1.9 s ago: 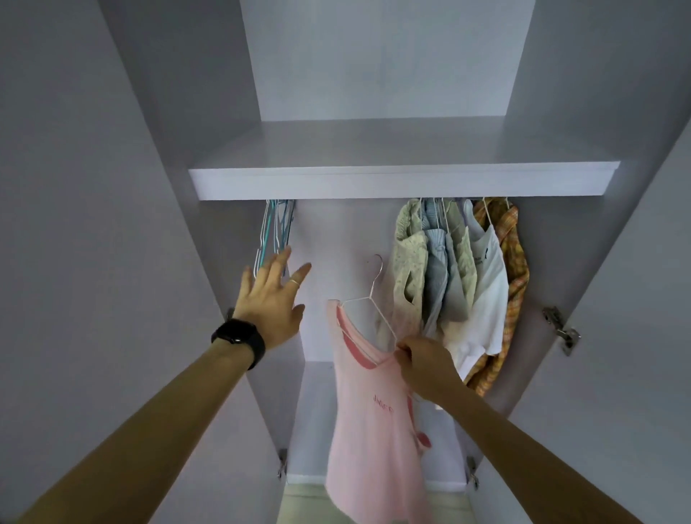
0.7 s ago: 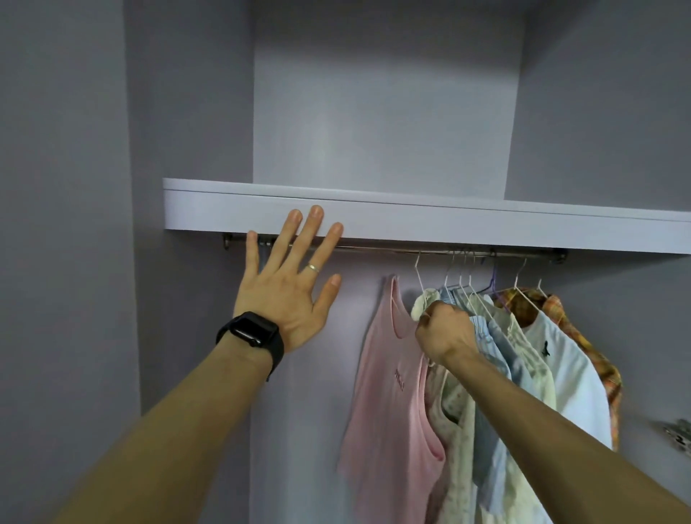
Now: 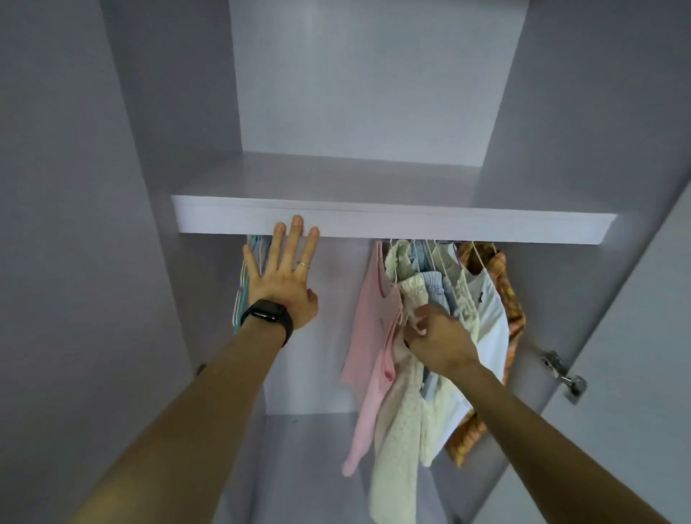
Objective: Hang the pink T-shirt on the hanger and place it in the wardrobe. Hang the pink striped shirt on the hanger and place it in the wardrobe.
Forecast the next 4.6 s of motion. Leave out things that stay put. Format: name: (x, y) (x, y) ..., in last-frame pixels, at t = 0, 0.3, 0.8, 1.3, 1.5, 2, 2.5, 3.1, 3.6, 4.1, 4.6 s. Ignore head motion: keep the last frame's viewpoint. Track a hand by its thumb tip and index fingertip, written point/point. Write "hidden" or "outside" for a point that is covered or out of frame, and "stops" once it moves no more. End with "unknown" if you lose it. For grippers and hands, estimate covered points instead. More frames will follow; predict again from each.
left hand: (310, 285)/(310, 225) (393, 390)/(394, 335) outside unknown
right hand: (407, 328)/(415, 317) (529, 456)/(527, 425) outside unknown

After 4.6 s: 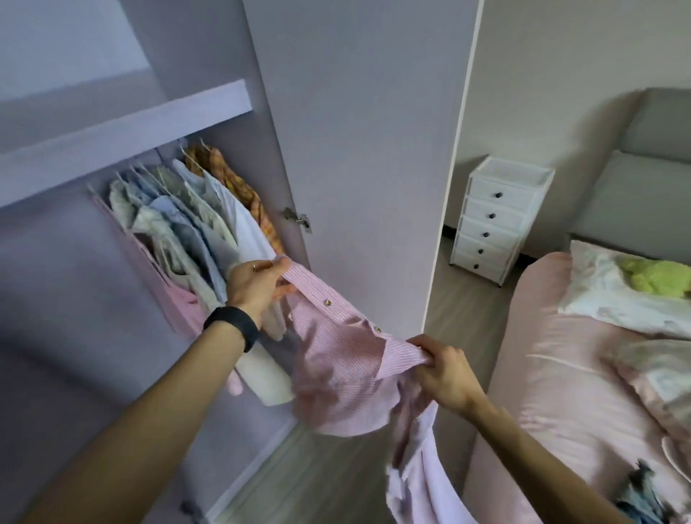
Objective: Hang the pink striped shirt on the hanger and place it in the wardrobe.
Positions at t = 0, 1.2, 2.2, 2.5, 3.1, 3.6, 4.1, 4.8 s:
pink striped shirt: (356, 378) (337, 358) (305, 373) (311, 357) (297, 349) (237, 348) (236, 337) (269, 315)
left hand: (289, 261)/(289, 269) (254, 276)/(253, 280) (220, 300)/(208, 294) (208, 303)/(208, 294) (204, 320)/(182, 330) (118, 291)/(104, 298) (190, 290)/(191, 273) (233, 207)/(226, 225)
right hand: (420, 371)/(404, 353) (392, 275)/(391, 276) (382, 296)/(373, 288) (388, 274)/(381, 272) (358, 261)/(355, 262) (306, 234)/(312, 236) (241, 250)/(232, 250) (265, 227)/(258, 220)

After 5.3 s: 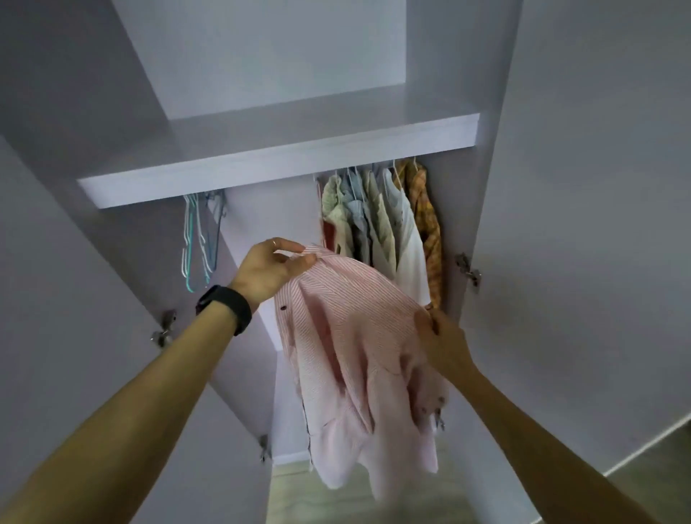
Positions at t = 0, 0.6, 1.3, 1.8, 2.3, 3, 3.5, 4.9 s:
pink striped shirt: (362, 362) (314, 400) (274, 377) (253, 379) (281, 407) (241, 403) (188, 397) (149, 385)
left hand: (315, 256)/(304, 256) (249, 333)/(247, 339) (175, 281)/(170, 287) (133, 295)/(127, 303) (146, 329)/(145, 338) (221, 327)/(218, 318) (136, 331)/(143, 336) (91, 328)/(97, 306)
right hand: (418, 314)/(422, 328) (356, 319)/(355, 311) (319, 320)/(333, 321) (339, 307)/(344, 303) (335, 304)/(344, 305) (220, 326)/(227, 312) (201, 313)/(195, 297) (222, 231)/(226, 250)

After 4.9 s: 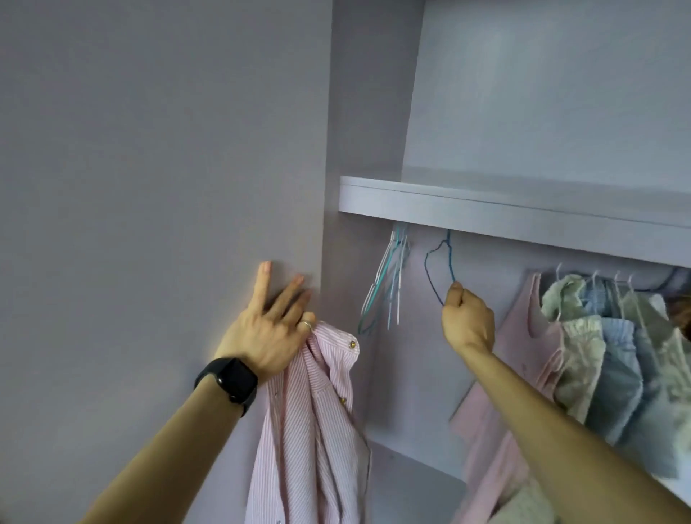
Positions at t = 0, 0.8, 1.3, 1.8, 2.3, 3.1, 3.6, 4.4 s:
pink striped shirt: (311, 432) outside outside outside outside outside outside outside
blue wire hanger: (441, 270) outside outside outside outside outside outside outside
left hand: (298, 325)/(306, 303) (412, 515)/(439, 489) outside outside/(509, 500) (398, 485)/(388, 454) (477, 453)/(462, 449) outside outside/(649, 521)
right hand: (460, 284)/(446, 307) outside outside outside outside outside outside outside

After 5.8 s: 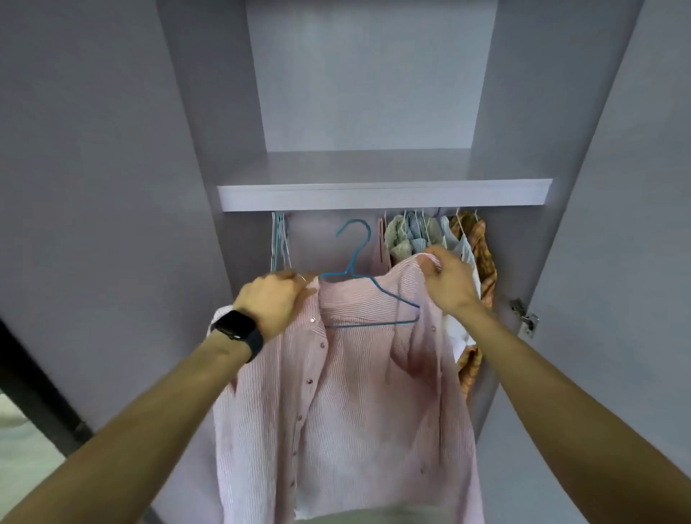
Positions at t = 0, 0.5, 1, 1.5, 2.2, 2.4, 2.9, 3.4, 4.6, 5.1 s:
pink striped shirt: (345, 394) (348, 372) (360, 370) (339, 409) (343, 422) (352, 405) (396, 390) (408, 383) (339, 304) (325, 303)
blue wire hanger: (354, 294) (357, 287) (371, 275) (332, 312) (346, 321) (358, 306) (389, 299) (398, 303) (348, 242) (352, 247)
left hand: (313, 286)/(316, 270) (313, 285)/(321, 262) (331, 280)/(334, 263) (339, 308)/(327, 280) (339, 285)/(337, 292) (354, 267)/(350, 276) (390, 263)/(388, 269) (392, 276)/(391, 282) (300, 234)/(301, 200) (308, 209)/(305, 183)
right hand: (422, 259)/(419, 259) (428, 320)/(422, 321) (404, 287)/(415, 266) (371, 297)/(377, 311) (386, 312)/(390, 326) (391, 290)/(394, 302) (441, 301)/(446, 320) (463, 326)/(457, 329) (362, 286)/(366, 296) (359, 275)/(363, 282)

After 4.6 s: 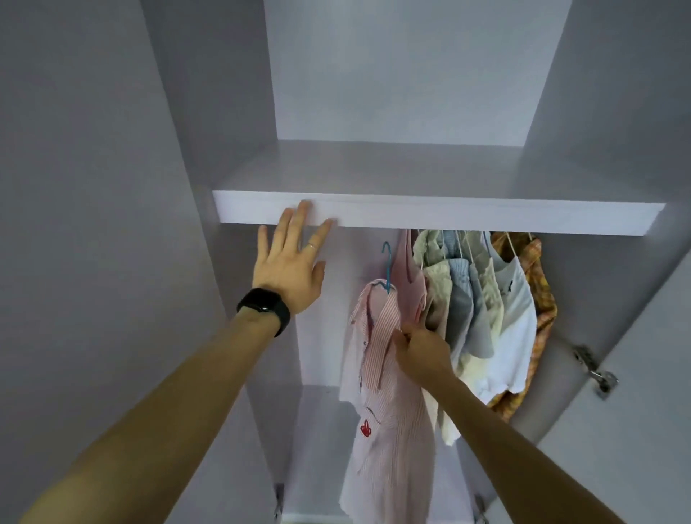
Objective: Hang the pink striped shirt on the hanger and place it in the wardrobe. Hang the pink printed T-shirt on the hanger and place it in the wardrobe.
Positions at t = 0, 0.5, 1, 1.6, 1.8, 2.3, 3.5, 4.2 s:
pink striped shirt: (387, 405) (350, 362) (348, 347) (360, 340) (375, 334) (375, 334) hidden hidden
blue wire hanger: (388, 283) (382, 273) (393, 236) (396, 239) (402, 230) (402, 230) hidden hidden
left hand: (320, 261)/(324, 216) (330, 224)/(329, 191) (326, 226)/(326, 197) (324, 228)/(324, 197) (325, 242)/(325, 193) (445, 419)/(443, 364) unknown
right hand: (395, 330)/(400, 343) (385, 303)/(389, 311) (397, 259)/(405, 261) (392, 280)/(407, 276) (396, 294)/(408, 280) (502, 446)/(503, 416) unknown

